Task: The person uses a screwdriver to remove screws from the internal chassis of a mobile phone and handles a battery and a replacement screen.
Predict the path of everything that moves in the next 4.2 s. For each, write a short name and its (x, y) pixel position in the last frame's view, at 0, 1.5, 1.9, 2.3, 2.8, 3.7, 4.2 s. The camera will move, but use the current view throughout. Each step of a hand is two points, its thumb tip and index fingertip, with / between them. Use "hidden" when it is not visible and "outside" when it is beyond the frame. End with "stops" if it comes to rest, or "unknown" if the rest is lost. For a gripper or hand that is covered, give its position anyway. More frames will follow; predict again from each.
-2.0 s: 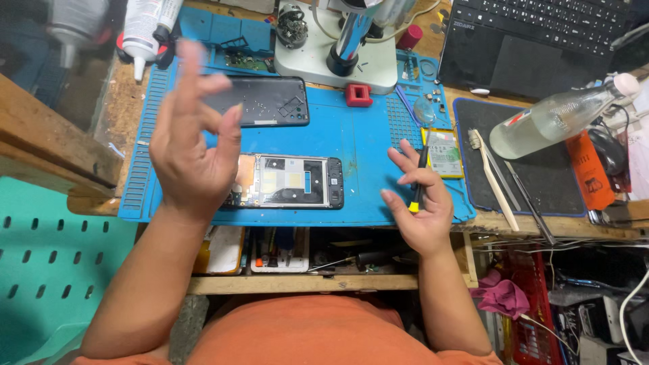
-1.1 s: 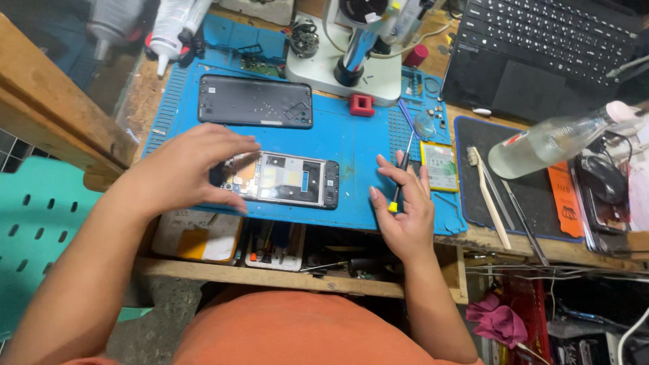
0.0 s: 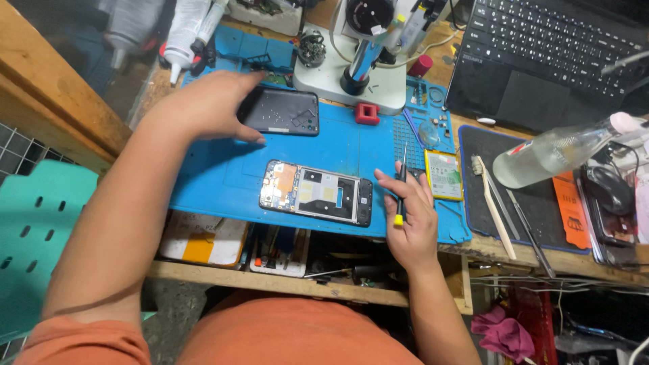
black screwdriver with yellow cap: (402, 182) (367, 126) (365, 129) (405, 137) (412, 180) stops
black phone back cover: (266, 109) (306, 133) stops
left hand: (257, 143)/(261, 75) (299, 161)/(310, 85) (301, 160)/(311, 85) (303, 161)/(313, 84) (354, 195)/(361, 177) (356, 196)/(363, 182) (355, 197)/(361, 182)
right hand: (387, 194)/(382, 182) (361, 128)/(380, 99) (359, 130)/(376, 102) (404, 139)/(429, 111) (415, 184)/(438, 170) (411, 182)/(431, 166) (411, 184)/(432, 166)

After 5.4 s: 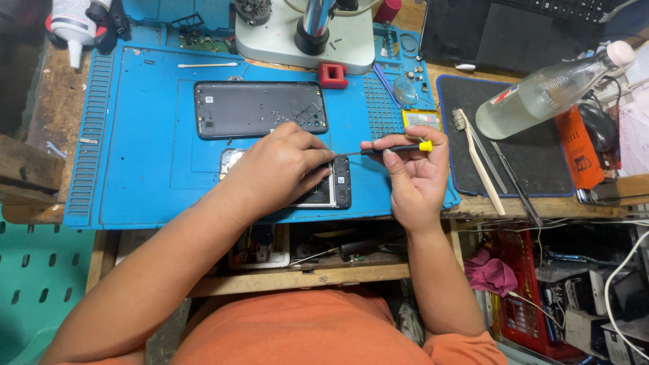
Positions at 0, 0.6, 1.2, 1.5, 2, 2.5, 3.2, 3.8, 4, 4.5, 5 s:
black screwdriver with yellow cap: (385, 150) (383, 150) (376, 125) (372, 126) (370, 127) (357, 137) (345, 141) (352, 136) (353, 133) (353, 132) (347, 142)
right hand: (387, 155)/(409, 130) (383, 153)/(408, 118) (375, 126)/(406, 81) (369, 127)/(400, 84) (365, 129)/(395, 87) (345, 142)/(364, 111) (337, 141)/(338, 118) (346, 145)/(355, 113) (332, 146)/(355, 109) (346, 146)/(361, 106) (342, 151)/(347, 121)

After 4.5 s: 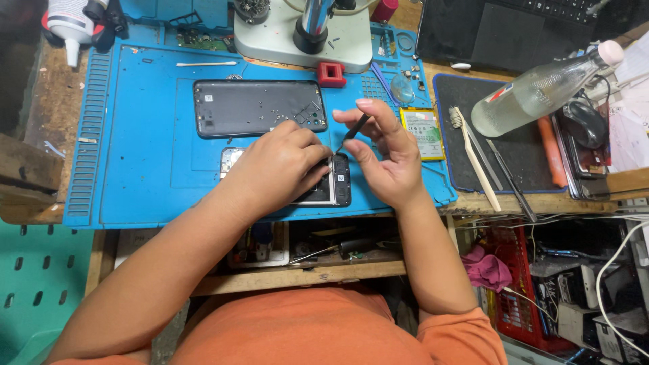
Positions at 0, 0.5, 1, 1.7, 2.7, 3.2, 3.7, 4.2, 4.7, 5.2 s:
black screwdriver with yellow cap: (354, 130) (348, 139) (348, 133) (307, 78) (294, 65) (277, 90) (290, 73) (286, 57) (330, 58) (392, 140)
left hand: (326, 172)/(325, 158) (326, 173)/(326, 158) (316, 209)/(317, 161) (315, 210)/(312, 166) (306, 184)/(290, 170) (247, 131)/(231, 121) (225, 120)/(223, 116) (200, 117)/(198, 103) (224, 124)/(232, 95) (321, 194)/(318, 172)
right hand: (347, 144)/(361, 105) (342, 149)/(348, 119) (342, 147)/(355, 108) (306, 98)/(316, 30) (284, 83)/(307, 10) (273, 104)/(298, 48) (282, 88)/(309, 36) (280, 70)/(292, 16) (318, 71)/(353, 10) (381, 142)/(422, 94)

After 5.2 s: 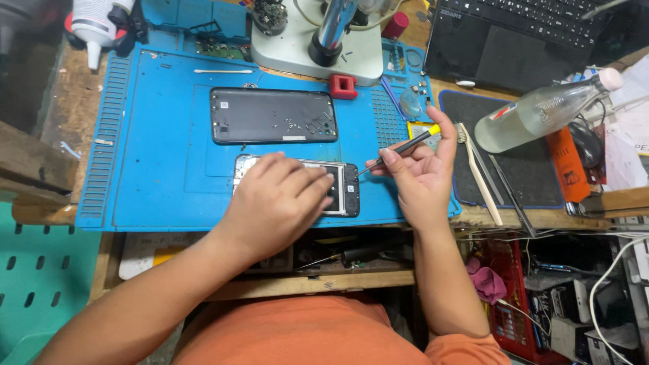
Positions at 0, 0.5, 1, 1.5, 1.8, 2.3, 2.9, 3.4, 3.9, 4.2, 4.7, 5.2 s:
black screwdriver with yellow cap: (399, 151) (393, 154) (392, 155) (392, 156) (393, 157) (393, 158) (393, 159) (391, 160) (361, 178) (363, 175) (369, 168) (365, 168)
left hand: (328, 202)/(326, 180) (333, 219)/(338, 189) (333, 219)/(338, 190) (335, 218)/(346, 178) (334, 219)/(342, 182) (335, 220)/(342, 183) (335, 220)/(343, 184) (334, 221)/(343, 185) (335, 220)/(340, 186) stops
right hand: (388, 153)/(430, 108) (383, 154)/(421, 114) (381, 157)/(420, 116) (380, 159)/(418, 119) (380, 159)/(420, 120) (379, 160)/(420, 121) (378, 163)/(420, 123) (376, 164)/(419, 125) (364, 190)/(368, 168) (347, 180)/(363, 154) (364, 181)/(377, 155) (356, 170)/(363, 147)

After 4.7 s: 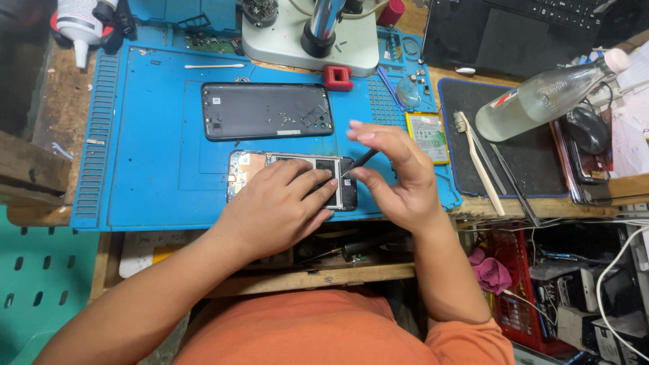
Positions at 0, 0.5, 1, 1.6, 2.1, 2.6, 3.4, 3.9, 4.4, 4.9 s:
black screwdriver with yellow cap: (362, 160) (358, 160) (360, 158) (356, 157) (336, 109) (283, 83) (385, 126) (395, 164) stops
right hand: (358, 174)/(369, 146) (349, 163)/(354, 139) (338, 175)/(366, 129) (347, 162)/(356, 131) (325, 124)/(345, 66) (276, 100)/(281, 40) (368, 140)/(410, 79) (381, 173)/(424, 128) (377, 175)/(419, 130) (377, 175)/(419, 130)

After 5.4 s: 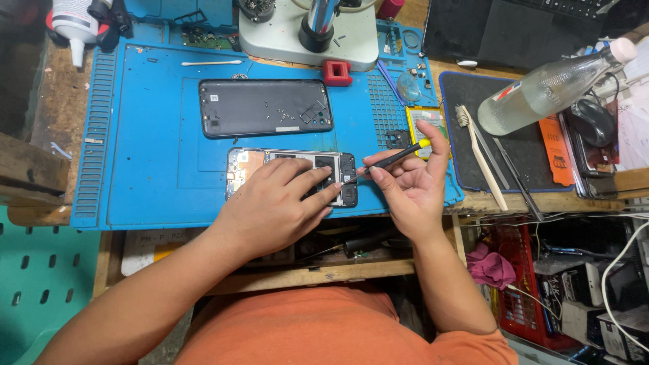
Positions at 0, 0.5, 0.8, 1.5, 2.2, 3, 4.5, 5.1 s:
black screwdriver with yellow cap: (388, 160) (390, 161) (389, 160) (368, 170) (366, 164) (359, 169) (349, 90) (285, 69)
right hand: (376, 171)/(418, 124) (378, 170)/(423, 124) (374, 171)/(418, 125) (349, 179)/(372, 143) (349, 171)/(371, 130) (353, 181)/(366, 157) (334, 110)/(361, 52) (277, 87)/(283, 38)

